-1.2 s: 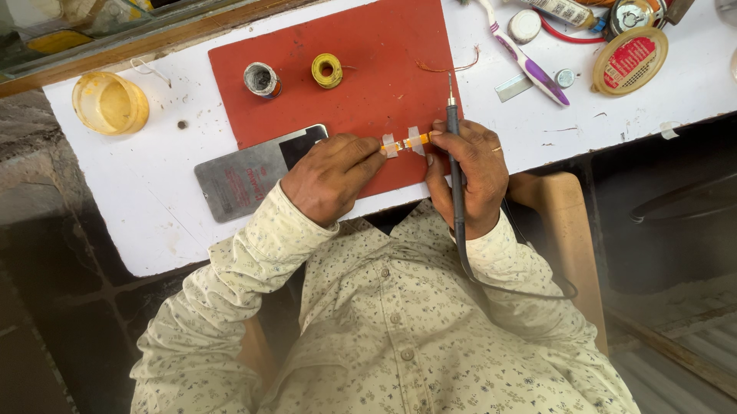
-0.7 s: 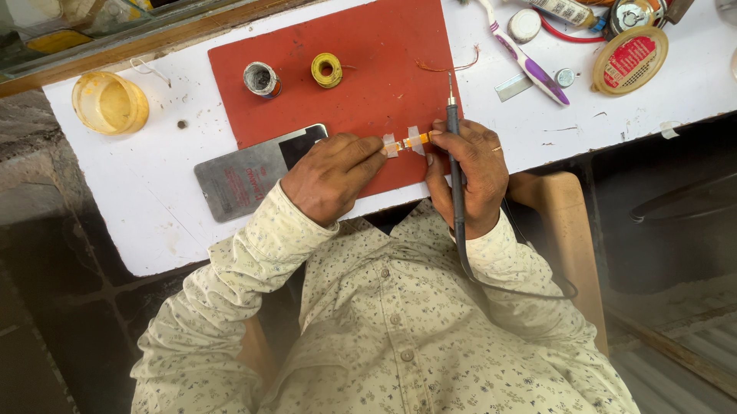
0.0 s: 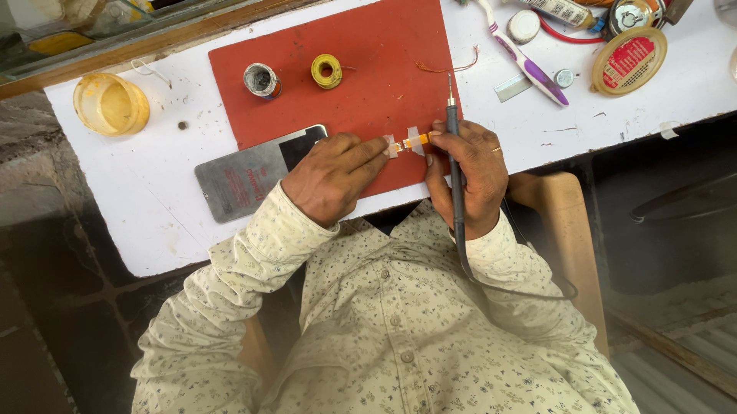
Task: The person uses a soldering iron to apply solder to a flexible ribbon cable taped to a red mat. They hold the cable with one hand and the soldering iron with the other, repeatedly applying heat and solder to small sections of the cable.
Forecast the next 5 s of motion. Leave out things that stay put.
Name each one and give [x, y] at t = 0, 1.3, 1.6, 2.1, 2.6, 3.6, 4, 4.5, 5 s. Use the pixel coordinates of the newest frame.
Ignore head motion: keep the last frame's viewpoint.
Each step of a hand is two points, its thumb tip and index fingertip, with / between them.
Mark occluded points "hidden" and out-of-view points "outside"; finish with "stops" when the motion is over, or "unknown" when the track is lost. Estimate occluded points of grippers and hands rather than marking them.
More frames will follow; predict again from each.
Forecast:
grey soldering iron: [456, 167] [455, 168] [456, 168] [456, 169] [454, 167] [455, 162] [477, 172] [494, 194] [487, 151]
left hand: [365, 174]/[383, 152] [362, 173]/[382, 150] [363, 174]/[383, 151] [363, 175]/[384, 152] [361, 172]/[386, 152] [361, 159]/[378, 123] [393, 164]/[387, 131] [399, 151]/[394, 149] [401, 139]/[398, 129]
right hand: [436, 157]/[437, 135] [437, 158]/[437, 135] [438, 159]/[438, 136] [439, 159]/[439, 137] [437, 157]/[437, 134] [437, 151]/[437, 127] [453, 154]/[460, 139] [485, 180]/[490, 147] [465, 131]/[469, 113]

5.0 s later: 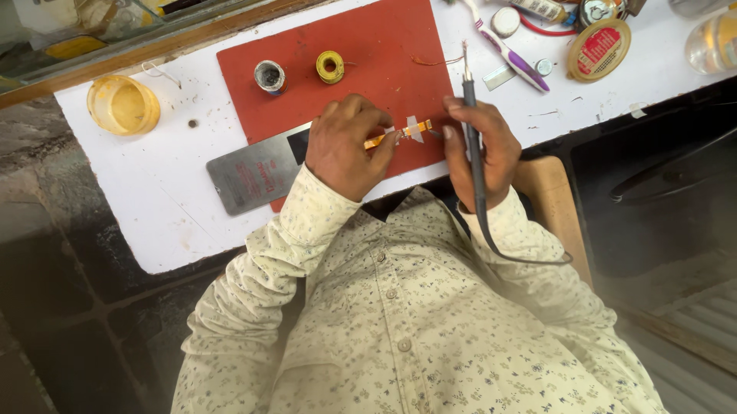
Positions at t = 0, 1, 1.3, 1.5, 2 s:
grey soldering iron: [474, 144] [443, 133] [441, 133] [440, 131] [451, 127]
left hand: [393, 137]/[389, 127] [395, 106]/[389, 106] [402, 118]/[391, 115] stops
right hand: [453, 126]/[456, 109] [426, 121]/[428, 109] [426, 120]/[425, 107] [424, 117]/[423, 105] [421, 120]/[435, 102]

